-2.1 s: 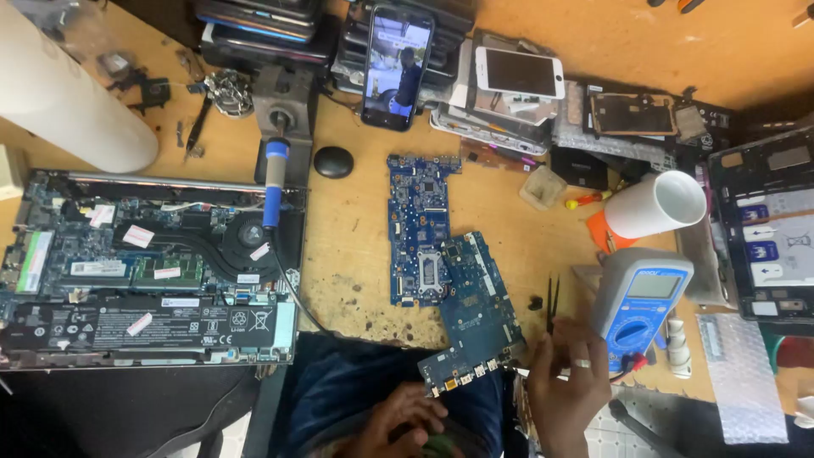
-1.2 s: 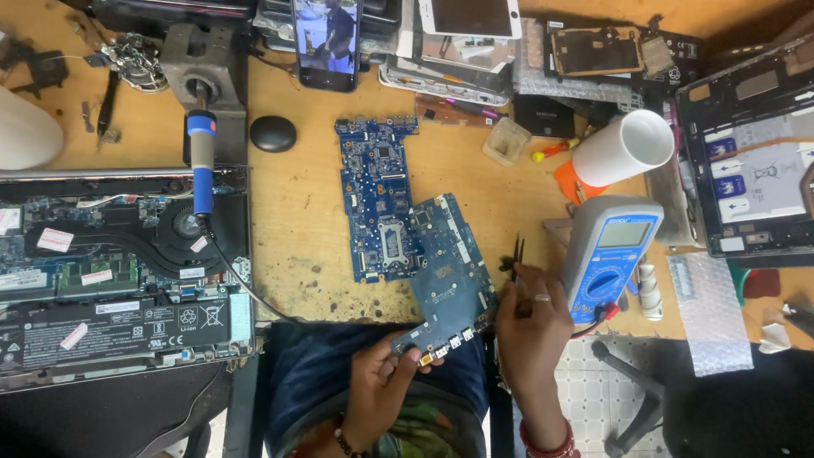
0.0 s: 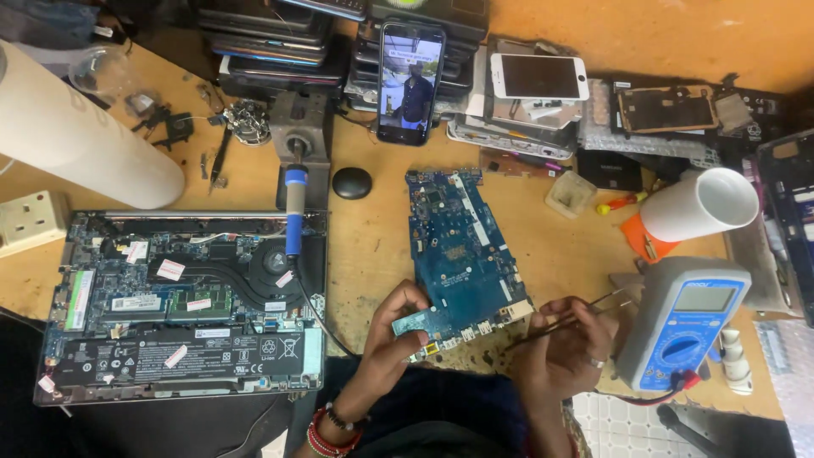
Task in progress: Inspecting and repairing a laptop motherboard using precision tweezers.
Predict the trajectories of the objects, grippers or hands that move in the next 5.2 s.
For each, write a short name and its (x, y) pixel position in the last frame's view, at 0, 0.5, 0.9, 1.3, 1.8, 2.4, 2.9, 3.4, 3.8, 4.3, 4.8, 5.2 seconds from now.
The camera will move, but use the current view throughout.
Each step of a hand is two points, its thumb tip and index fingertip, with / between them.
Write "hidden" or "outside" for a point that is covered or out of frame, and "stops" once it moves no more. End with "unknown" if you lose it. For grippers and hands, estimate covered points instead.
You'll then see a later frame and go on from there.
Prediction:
black precision tweezers: (566, 319) (543, 312) (531, 320) (526, 313) (533, 312) (529, 307) (531, 306) (529, 308) (530, 308) (536, 315) (537, 314) (546, 318)
left hand: (423, 341)/(428, 315) (431, 343)/(448, 275) (426, 328)/(432, 282) (424, 335)/(443, 287) (440, 328)/(444, 266) (439, 320)/(444, 264) stops
right hand: (540, 319)/(579, 308) (529, 309)/(551, 293) (527, 310)/(537, 297) (524, 311)/(530, 295) (531, 306)/(539, 293) (527, 312)/(534, 291) (530, 312)/(537, 289) (527, 298)/(536, 288) (528, 302)/(536, 287) (528, 297)/(540, 283) (529, 296)/(539, 281) (533, 302)/(542, 283)

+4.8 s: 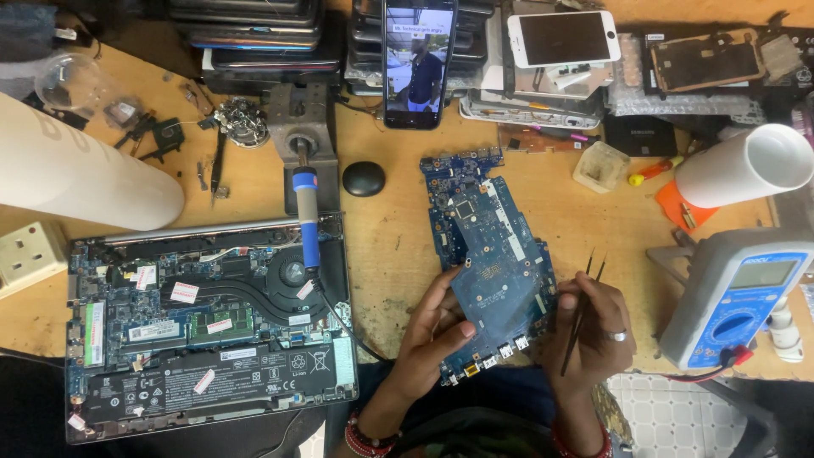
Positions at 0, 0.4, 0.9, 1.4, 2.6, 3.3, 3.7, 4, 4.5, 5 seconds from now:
teal-blue laptop motherboard with USB ports: (496, 270) (495, 271) (496, 272) (495, 270) (497, 269) (491, 281) (502, 290) (516, 294) (530, 301) (530, 296)
black precision tweezers: (579, 314) (589, 317) (593, 318) (593, 317) (648, 348) (627, 322) (632, 319) (599, 301) (599, 331) (582, 325)
left hand: (473, 330)/(471, 268) (474, 329)/(472, 268) (476, 328)/(473, 268) (474, 328)/(474, 268) (473, 323)/(469, 264) (466, 338)/(462, 272) (478, 345)/(478, 282) (490, 343)/(493, 289) (487, 343)/(501, 299) (491, 336)/(504, 289)
right hand: (568, 294)/(578, 277) (573, 300)/(581, 279) (576, 299)/(584, 278) (575, 298)/(583, 277) (639, 328)/(645, 310) (610, 297)/(615, 277) (621, 305)/(624, 262) (590, 299)/(609, 265) (573, 321)/(594, 296) (552, 309)/(563, 301)

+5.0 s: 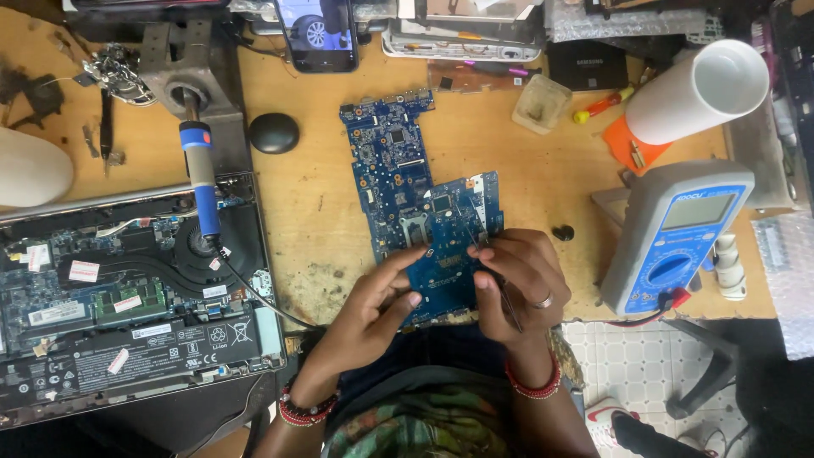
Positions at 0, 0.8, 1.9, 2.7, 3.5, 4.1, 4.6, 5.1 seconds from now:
teal-blue laptop motherboard with USB ports: (453, 254) (451, 246) (444, 268) (421, 280) (436, 327) (435, 318) stops
black precision tweezers: (500, 282) (498, 270) (503, 270) (475, 283) (531, 242) (521, 254) stops
left hand: (417, 298)/(429, 248) (418, 296)/(428, 246) (422, 318)/(423, 264) (431, 323)/(394, 226) (437, 347)/(434, 260) (428, 326)/(422, 318) (428, 323)/(426, 314) (427, 325)/(443, 297)
right hand: (471, 267)/(482, 258) (473, 266)/(477, 243) (471, 275)/(489, 251) (448, 271)/(454, 259) (508, 251)/(503, 229) (490, 265)/(522, 226) (489, 259)/(507, 242) (487, 256)/(507, 244)

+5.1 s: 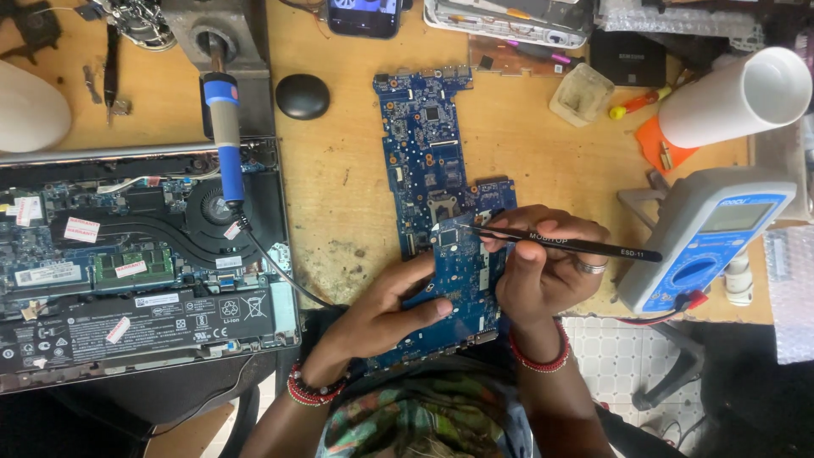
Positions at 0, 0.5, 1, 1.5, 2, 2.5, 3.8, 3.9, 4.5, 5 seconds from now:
black precision tweezers: (566, 243) (563, 244) (567, 242) (567, 239) (566, 238) (565, 240) (564, 237) (565, 237) (571, 244) (581, 250)
left hand: (452, 305)/(468, 277) (449, 305)/(433, 300) (451, 304)/(467, 273) (443, 302)/(461, 244) (451, 303)/(468, 268) (449, 302)/(463, 275) (449, 300)/(448, 288) (449, 299)/(455, 283) (446, 307)/(468, 256) (455, 316)/(476, 274)
right hand: (532, 241)/(549, 230) (529, 241)/(544, 231) (531, 242)/(547, 232) (532, 241)/(547, 231) (531, 238)/(548, 228) (532, 236)/(546, 227) (531, 235)/(547, 226) (535, 236)/(549, 226) (535, 240)/(552, 230) (550, 252)/(566, 238)

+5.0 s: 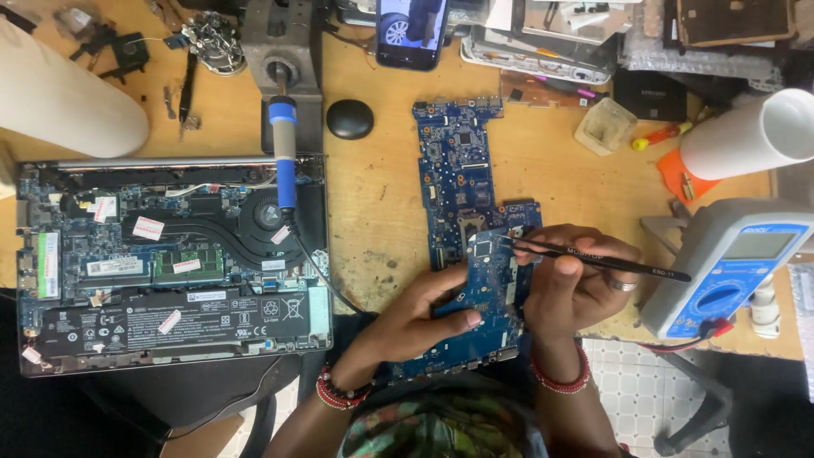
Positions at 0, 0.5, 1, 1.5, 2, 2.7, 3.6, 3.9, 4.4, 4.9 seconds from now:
black precision tweezers: (600, 260) (635, 233) (615, 210) (609, 208) (612, 204) (612, 201) (633, 223) (614, 225) (606, 227) (616, 229)
left hand: (480, 319)/(500, 281) (478, 314)/(499, 271) (481, 305)/(471, 304) (482, 305)/(481, 300) (482, 305)/(467, 304) (483, 305)/(468, 304) (476, 317)/(497, 279) (485, 315)/(469, 311) (485, 315)/(489, 302) (486, 316)/(487, 304)
right hand: (571, 259)/(586, 249) (633, 243)/(636, 225) (625, 215)/(618, 193) (620, 213)/(607, 191) (620, 211)/(604, 185) (619, 210)/(597, 184) (625, 212)/(618, 199) (579, 208)/(607, 188) (554, 217)/(595, 195) (545, 215)/(608, 193)

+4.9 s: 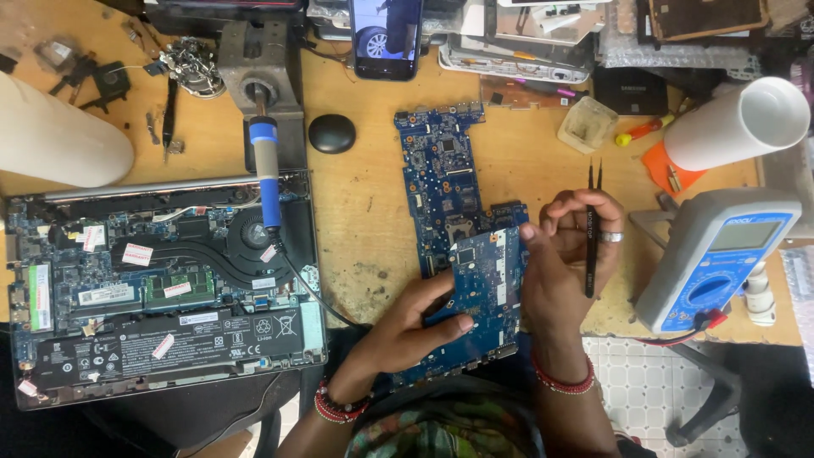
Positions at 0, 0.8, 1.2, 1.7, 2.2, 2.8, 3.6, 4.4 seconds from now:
teal-blue laptop motherboard with USB ports: (482, 302) (483, 301) (480, 298) (470, 294) (468, 293) (465, 288) stops
black precision tweezers: (593, 229) (583, 234) (586, 236) (603, 247) (553, 288) (519, 290) (516, 286) (515, 284)
left hand: (473, 323)/(473, 311) (474, 321)/(491, 288) (466, 323)/(478, 267) (457, 320)/(469, 268) (466, 311)/(481, 281) (464, 308)/(479, 273) (463, 306)/(476, 279) (460, 307)/(466, 251)
right hand: (524, 219)/(581, 194) (522, 227)/(567, 215) (525, 221)/(568, 212) (596, 234)/(589, 189) (503, 274)/(513, 258) (477, 277)/(484, 274) (476, 271)/(482, 270) (475, 268)/(481, 267)

